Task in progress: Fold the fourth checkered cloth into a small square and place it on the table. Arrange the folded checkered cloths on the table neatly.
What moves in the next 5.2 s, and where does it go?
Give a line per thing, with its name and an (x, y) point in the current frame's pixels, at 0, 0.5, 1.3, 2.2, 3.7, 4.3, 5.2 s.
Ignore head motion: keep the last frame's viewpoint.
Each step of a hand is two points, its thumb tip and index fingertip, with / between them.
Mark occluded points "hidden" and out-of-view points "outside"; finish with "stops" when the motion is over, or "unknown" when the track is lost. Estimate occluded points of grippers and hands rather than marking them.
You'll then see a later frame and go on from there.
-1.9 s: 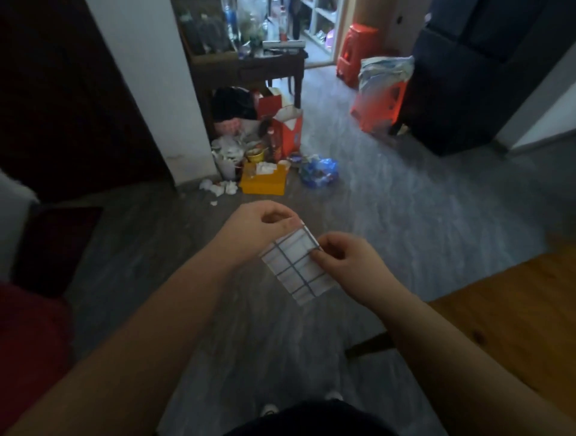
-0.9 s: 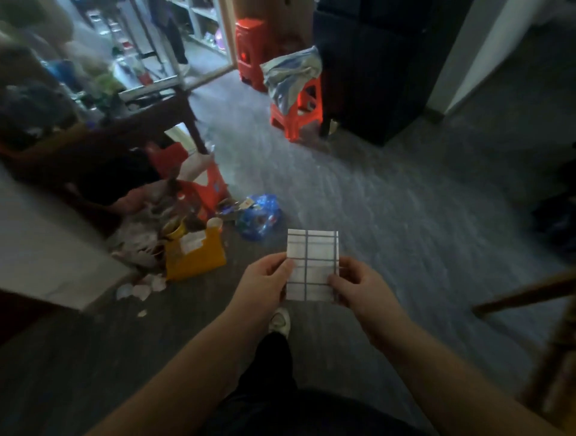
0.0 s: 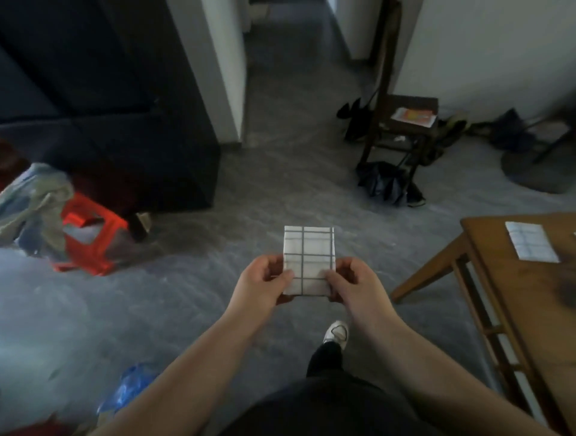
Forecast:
white checkered cloth: (309, 261) (389, 133) (484, 74) outside outside outside outside
left hand: (290, 271)/(290, 262) (374, 131)/(375, 126) (472, 68)/(479, 63) outside outside outside outside
right hand: (325, 272)/(328, 273) (400, 142)/(401, 141) (488, 79)/(489, 79) outside outside outside outside

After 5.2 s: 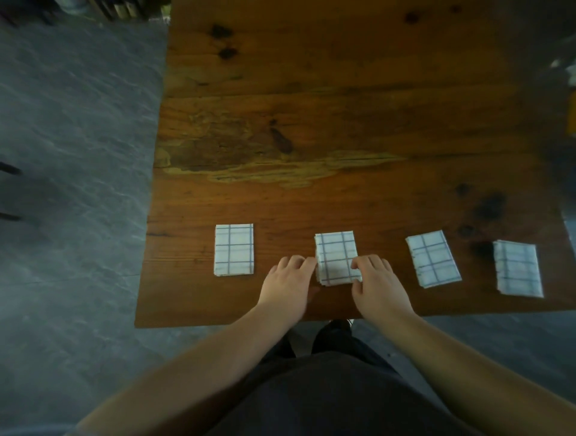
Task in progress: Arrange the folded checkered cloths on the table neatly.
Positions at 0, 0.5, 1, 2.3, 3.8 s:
white checkered cloth: (337, 258) (331, 249) (329, 247) (312, 247) (311, 248)
white checkered cloth: (433, 259) (433, 259) (433, 259) (433, 259) (403, 245)
left hand: (317, 282)/(317, 254) (320, 271)/(319, 246) (312, 266)/(316, 242) (295, 270)/(301, 245) (396, 264)/(393, 243)
right hand: (354, 278)/(350, 260) (350, 270)/(345, 254) (345, 268)/(339, 253) (332, 270)/(326, 252) (425, 267)/(417, 251)

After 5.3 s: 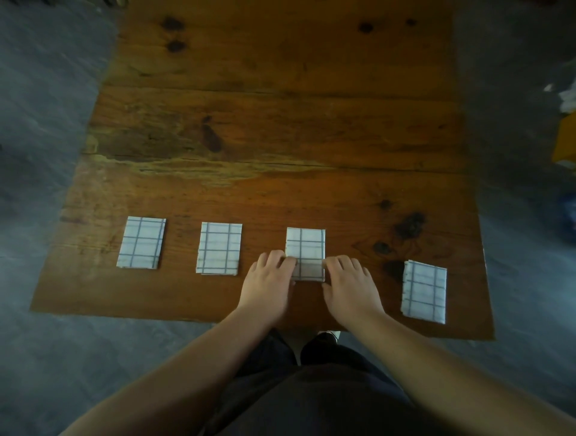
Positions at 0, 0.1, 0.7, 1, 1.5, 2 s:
white checkered cloth: (424, 291) (424, 291) (425, 292) (411, 282) (381, 261) (383, 261)
left hand: (292, 277)/(296, 253) (303, 279)/(308, 254) (411, 315)/(416, 289) (391, 305)/(408, 276) (364, 285)/(376, 256) (365, 284)/(377, 257)
right hand: (325, 280)/(323, 261) (334, 282)/(334, 262) (442, 329)/(445, 298) (431, 312)/(428, 289) (403, 284)/(396, 265) (403, 285)/(399, 265)

